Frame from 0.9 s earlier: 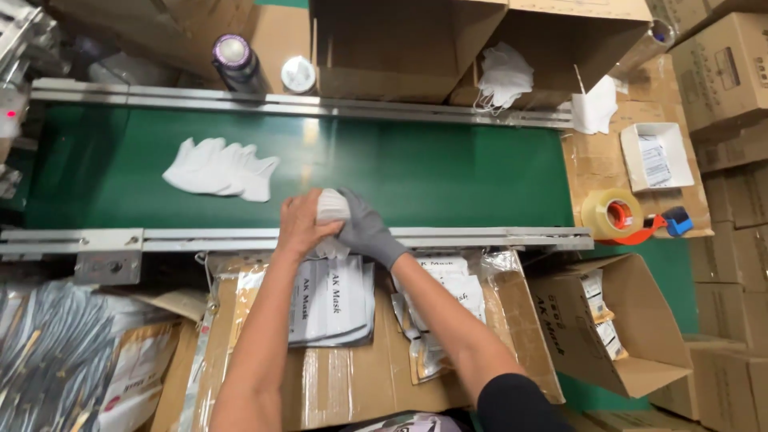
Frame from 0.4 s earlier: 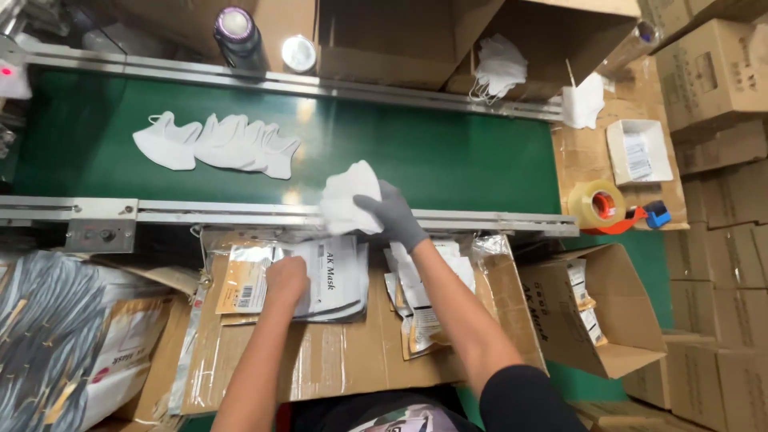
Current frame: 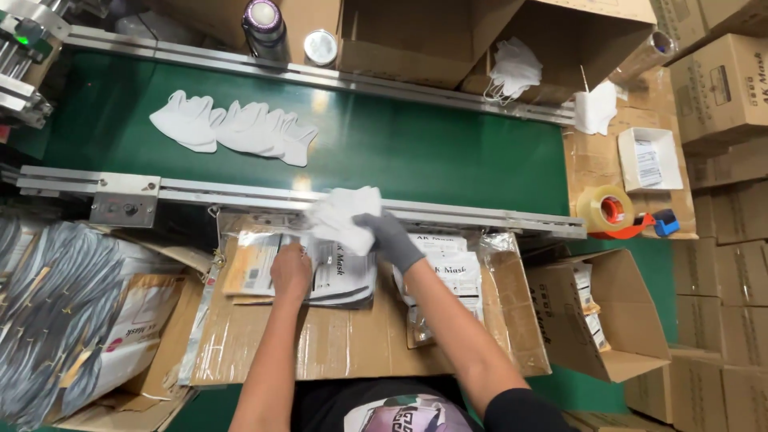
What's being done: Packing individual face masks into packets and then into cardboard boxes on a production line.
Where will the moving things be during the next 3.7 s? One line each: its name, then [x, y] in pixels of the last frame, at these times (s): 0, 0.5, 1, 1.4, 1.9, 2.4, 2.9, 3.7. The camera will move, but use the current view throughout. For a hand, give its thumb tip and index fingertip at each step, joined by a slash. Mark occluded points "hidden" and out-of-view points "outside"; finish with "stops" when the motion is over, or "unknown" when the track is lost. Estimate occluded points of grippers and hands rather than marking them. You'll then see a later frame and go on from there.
stack of white face masks: [344, 218] [327, 221] hidden hidden hidden hidden hidden hidden
white and orange AK Mask packet: [300, 269] [299, 243] [340, 179] [346, 188] [362, 238] [365, 276] [352, 248] [417, 274]
left hand: [304, 260]/[300, 258] [323, 234]/[321, 234] [342, 233]/[350, 218] [343, 254]/[347, 250] [368, 256]/[364, 240] [358, 245]/[357, 244] [324, 206]/[323, 213] [427, 328]/[421, 279]
right hand: [352, 223]/[347, 217] [336, 235]/[353, 219] [357, 228]/[351, 209] [378, 228]/[370, 213] [373, 249]/[374, 234] [373, 262]/[375, 254] [400, 298]/[402, 277] [433, 269]/[431, 265]

